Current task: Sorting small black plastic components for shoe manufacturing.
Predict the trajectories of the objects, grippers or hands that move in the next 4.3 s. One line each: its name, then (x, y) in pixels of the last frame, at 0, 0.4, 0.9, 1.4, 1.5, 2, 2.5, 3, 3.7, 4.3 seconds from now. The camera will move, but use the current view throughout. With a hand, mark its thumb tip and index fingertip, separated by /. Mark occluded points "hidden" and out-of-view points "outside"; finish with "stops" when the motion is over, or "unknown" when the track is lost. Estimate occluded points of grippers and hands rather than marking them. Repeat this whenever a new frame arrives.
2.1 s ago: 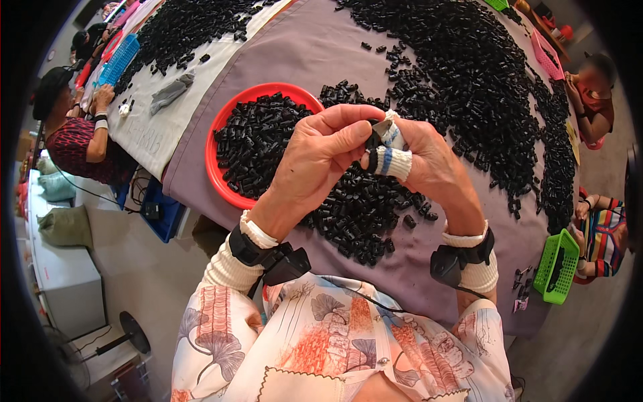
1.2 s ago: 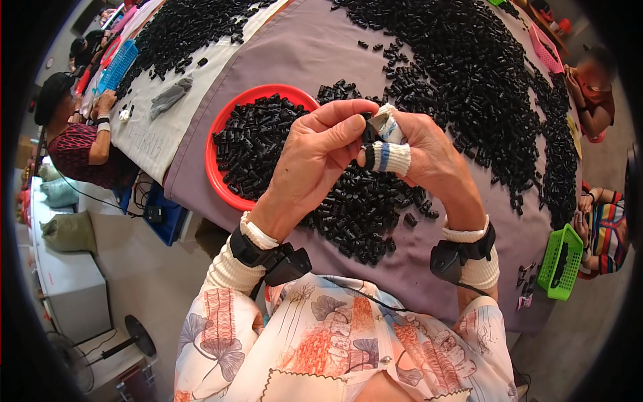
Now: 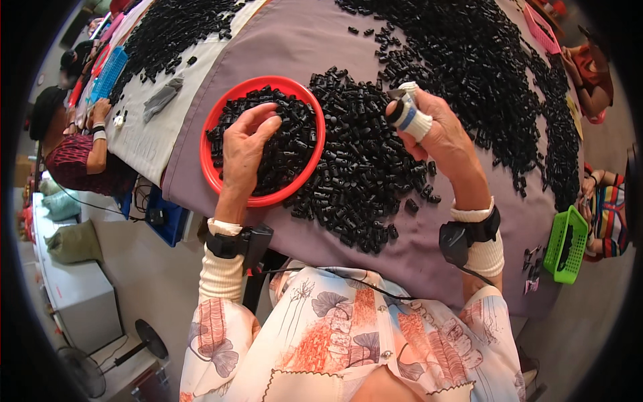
small metal trimming blade: (396, 94) (415, 96) (425, 106) (386, 108) (375, 108) (357, 110) (356, 115) (359, 116) (366, 105) (360, 115)
small black plastic piece: hidden hidden hidden (349, 109) (342, 111) (340, 121) (347, 128) (349, 128) (350, 117) (350, 128)
left hand: (278, 118)/(280, 107) (389, 147)/(391, 137) (394, 153)/(399, 147) (333, 101)/(352, 89) (323, 103)/(344, 88) (323, 113)/(342, 97) (333, 115)/(350, 100) (336, 116)/(352, 103) (335, 108)/(349, 94) (337, 115)/(351, 100)
right hand: (388, 109)/(394, 118) (415, 109)/(413, 119) (422, 114)/(417, 125) (381, 124)/(380, 131) (366, 127)/(373, 131) (338, 151)/(359, 136) (341, 154)/(360, 142) (339, 156)/(357, 145) (342, 142)/(356, 135) (340, 153)/(365, 145)

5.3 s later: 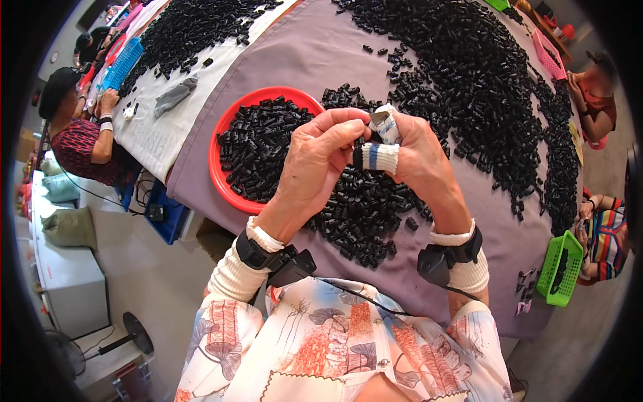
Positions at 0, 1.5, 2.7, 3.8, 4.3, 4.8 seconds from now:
small metal trimming blade: (378, 119) (410, 121) (371, 115) stops
small black plastic piece: hidden (377, 138) (353, 121) (359, 131) stops
left hand: (354, 124)/(362, 116) (363, 138)/(370, 131) (334, 111)/(354, 102) (346, 118)/(363, 108) (349, 114)/(366, 107) (342, 113)/(362, 105)
right hand: (358, 152)/(373, 142) (400, 141)/(399, 138) (357, 147)/(367, 135) (355, 152)/(366, 145) (353, 150)/(367, 143) (349, 151)/(365, 143)

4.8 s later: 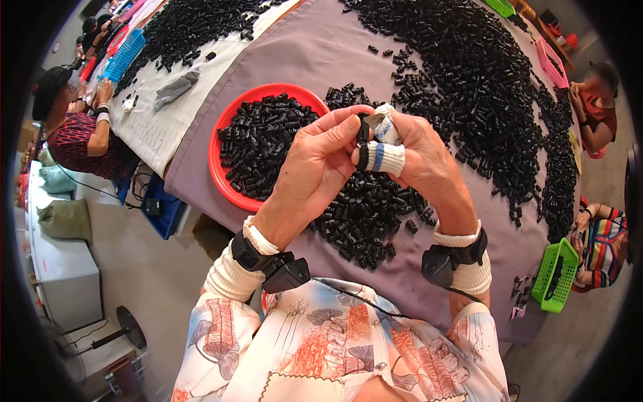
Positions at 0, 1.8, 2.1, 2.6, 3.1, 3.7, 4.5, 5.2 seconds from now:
small metal trimming blade: (374, 121) (380, 113) (375, 120) (371, 128) (371, 130) (369, 125) (367, 128) (409, 132)
small black plastic piece: (363, 130) (346, 135) (357, 136) (362, 139) (363, 141) (358, 136) (357, 140) hidden
left hand: (348, 115)/(368, 108) (340, 120)/(349, 113) (345, 119)/(357, 114) (351, 124)/(367, 114) (353, 125)/(366, 117) (348, 121)/(363, 114) (345, 122)/(357, 115) (376, 185)/(377, 174)
right hand: (353, 154)/(369, 146) (361, 146)/(373, 138) (357, 152)/(370, 144) (358, 161)/(375, 151) (354, 163)/(374, 156) (349, 160)/(373, 156) (354, 158)/(375, 148) (409, 140)/(407, 149)

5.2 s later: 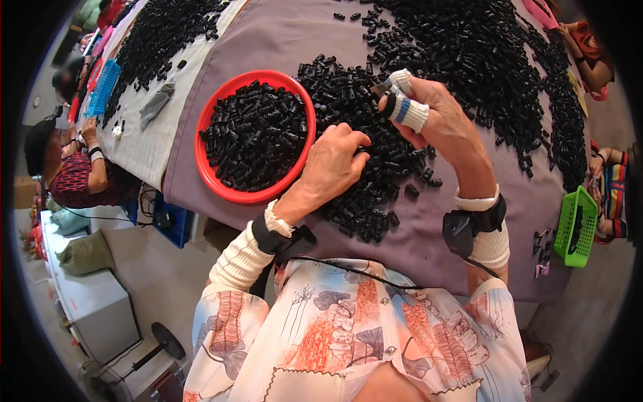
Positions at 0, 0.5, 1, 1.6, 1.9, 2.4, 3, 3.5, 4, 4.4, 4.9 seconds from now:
small metal trimming blade: (381, 89) (386, 95) (348, 82) (320, 86) (322, 89) (336, 73) (340, 72) (342, 81) (339, 89) (337, 92) (340, 96)
small black plastic piece: hidden hidden (328, 99) (306, 99) (310, 101) (321, 91) (323, 89) (318, 94) (329, 101) (328, 103) (331, 109)
left hand: (365, 154)/(365, 143) (371, 137)/(372, 133) (304, 92)/(321, 78) (285, 92)/(302, 74) (289, 92)/(305, 76) (301, 85)/(315, 67) (297, 82)/(315, 71) (295, 85)/(316, 74) (306, 89)/(323, 78) (306, 89)/(324, 79) (315, 92)/(332, 83)
right hand: (381, 98)/(384, 109) (390, 116)/(394, 118) (334, 118)/(344, 99) (307, 131)/(323, 109) (310, 132)/(326, 110) (319, 116)/(332, 96) (319, 108)/(331, 93) (324, 110)/(335, 104) (325, 131)/(340, 116) (325, 131)/(341, 119) (320, 139)/(336, 126)

